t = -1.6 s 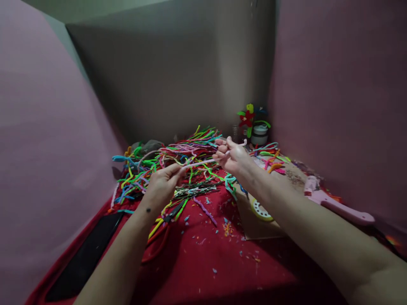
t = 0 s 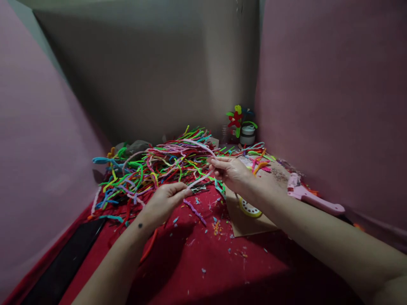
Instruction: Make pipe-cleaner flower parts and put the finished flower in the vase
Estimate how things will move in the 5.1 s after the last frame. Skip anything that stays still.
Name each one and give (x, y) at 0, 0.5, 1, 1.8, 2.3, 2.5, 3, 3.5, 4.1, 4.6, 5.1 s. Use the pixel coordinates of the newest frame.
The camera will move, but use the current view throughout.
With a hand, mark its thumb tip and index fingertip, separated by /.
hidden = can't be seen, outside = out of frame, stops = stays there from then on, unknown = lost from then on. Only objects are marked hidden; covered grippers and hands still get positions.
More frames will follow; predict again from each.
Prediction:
light pink pipe cleaner: (212, 170) (202, 192) (209, 172) (192, 174) (190, 175) (189, 174) (189, 175) (192, 179) (197, 178) (206, 177) (210, 177)
left hand: (193, 191)/(186, 201) (190, 174)/(185, 177) (182, 174)/(181, 173) (204, 178)/(206, 176) (200, 176)/(202, 176) (201, 177)/(202, 176) (201, 176)/(202, 178) (196, 174)/(196, 180) (207, 182)/(206, 189) (208, 181)/(206, 183) (217, 195)/(216, 195)
right hand: (209, 162)/(209, 163) (201, 194)/(214, 200) (208, 177)/(217, 187) (206, 189)/(209, 187) (208, 190)/(205, 187) (207, 193)/(206, 188) (204, 193)/(206, 192) (203, 197)/(209, 202) (207, 193)/(213, 198) (207, 188)/(211, 191) (209, 186)/(211, 188)

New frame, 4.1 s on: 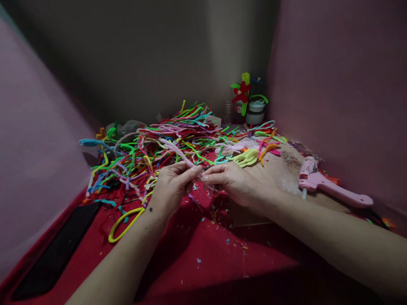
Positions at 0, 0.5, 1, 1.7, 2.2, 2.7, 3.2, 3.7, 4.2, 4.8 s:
light pink pipe cleaner: (189, 164) (201, 162) (206, 162) (198, 167) (200, 170) (201, 177) (197, 183) (199, 179) (198, 173) (193, 171)
left hand: (202, 168)/(201, 176) (203, 167)/(202, 169) (215, 182)/(214, 182) (203, 170)/(201, 172) (203, 176)/(206, 179) (200, 184)/(201, 186) (201, 188)/(200, 193) (200, 183)/(201, 178) (201, 181)/(197, 190) (196, 180)/(192, 189)
right hand: (202, 181)/(209, 187) (202, 175)/(207, 178) (204, 172)/(207, 174) (203, 182)/(205, 184) (205, 184)/(211, 189) (206, 189)/(210, 194) (206, 188)/(205, 197) (203, 183)/(203, 188) (203, 186)/(205, 194) (200, 181)/(195, 180)

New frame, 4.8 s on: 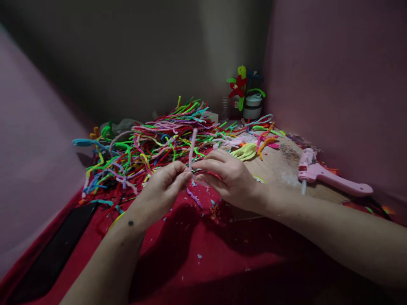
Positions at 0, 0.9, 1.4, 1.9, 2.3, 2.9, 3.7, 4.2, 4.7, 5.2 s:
light pink pipe cleaner: (190, 166) (200, 179) (201, 182) (203, 185) (206, 168) (210, 162) (208, 165) stops
left hand: (194, 175)/(190, 184) (197, 173)/(193, 184) (199, 174)/(198, 180) (200, 177)/(202, 180) (210, 176)/(205, 179) (200, 170)/(197, 168) (204, 177)/(204, 179) (206, 175)/(206, 180) (210, 177)/(205, 173) (209, 176)/(205, 175)
right hand: (197, 175)/(193, 175) (198, 181)/(201, 187) (196, 188)/(199, 193) (197, 190)/(202, 194) (198, 174)/(205, 177) (203, 169)/(208, 168) unknown

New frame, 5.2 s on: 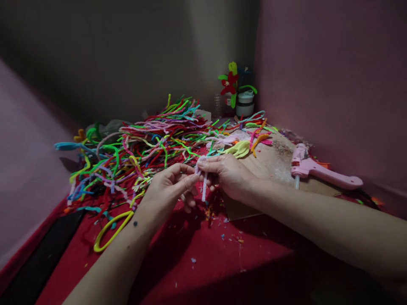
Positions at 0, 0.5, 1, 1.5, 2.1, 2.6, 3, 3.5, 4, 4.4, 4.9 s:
light pink pipe cleaner: (200, 168) (199, 169) (198, 168) (186, 159) (192, 162) (193, 163) (194, 163) (202, 171) (202, 172) (197, 169) (189, 174)
left hand: (201, 176)/(197, 176) (200, 177)/(199, 181) (196, 175)/(195, 182) (189, 171)/(187, 176) (195, 174)/(191, 177) (198, 177)/(195, 168) (200, 180)/(198, 178) (201, 181)/(199, 188) (197, 176)/(198, 174) (200, 180)/(199, 188) (187, 171)/(187, 162)
right hand: (197, 165)/(201, 175) (195, 167)/(198, 176) (196, 160)/(197, 173) (193, 166)/(198, 170) (195, 172)/(196, 179) (196, 171)/(198, 178) (192, 172)/(194, 173) (199, 156)/(206, 163) (195, 160)/(204, 165) (194, 164)/(198, 174) (186, 178)/(195, 189)

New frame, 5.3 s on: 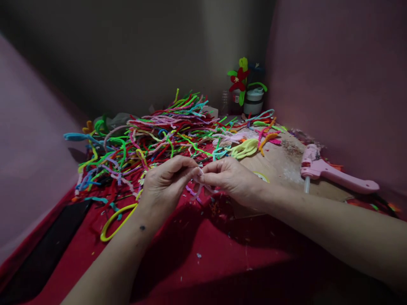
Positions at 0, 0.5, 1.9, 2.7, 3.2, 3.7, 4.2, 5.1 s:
light pink pipe cleaner: (199, 175) (199, 171) (199, 174) (197, 174) (197, 177) (200, 180) (200, 181) (207, 160)
left hand: (197, 171)/(198, 172) (198, 170)/(198, 170) (202, 171)/(200, 176) (200, 175)/(199, 180) (202, 176)/(199, 180) (201, 172)/(197, 178) (198, 173)/(198, 174) (200, 168)/(194, 179)
right hand: (199, 179)/(204, 191) (201, 181)/(204, 187) (202, 182)/(205, 192) (204, 177)/(202, 181) (198, 185)/(201, 191) (197, 186)/(202, 191) (196, 189)/(201, 194) (200, 165)/(212, 173)

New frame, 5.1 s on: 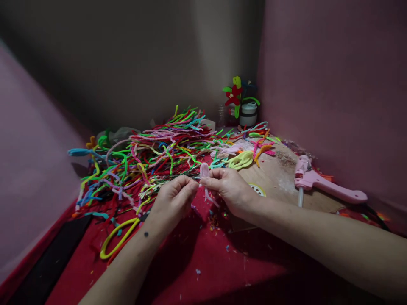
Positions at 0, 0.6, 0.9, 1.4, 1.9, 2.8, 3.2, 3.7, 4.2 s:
left hand: (198, 183)/(193, 193) (213, 189)/(211, 194) (219, 195)/(213, 200) (204, 186)/(204, 193) (198, 182)/(195, 186) (202, 183)/(200, 182) (201, 184)/(199, 183) (200, 183)/(198, 184) (198, 191)/(205, 190)
right hand: (198, 180)/(210, 187) (201, 174)/(206, 181) (201, 178)/(208, 183) (201, 180)/(209, 184) (200, 184)/(204, 185) (202, 184)/(203, 187) (203, 185)/(202, 190) (201, 185)/(202, 189) (203, 187)/(207, 191)

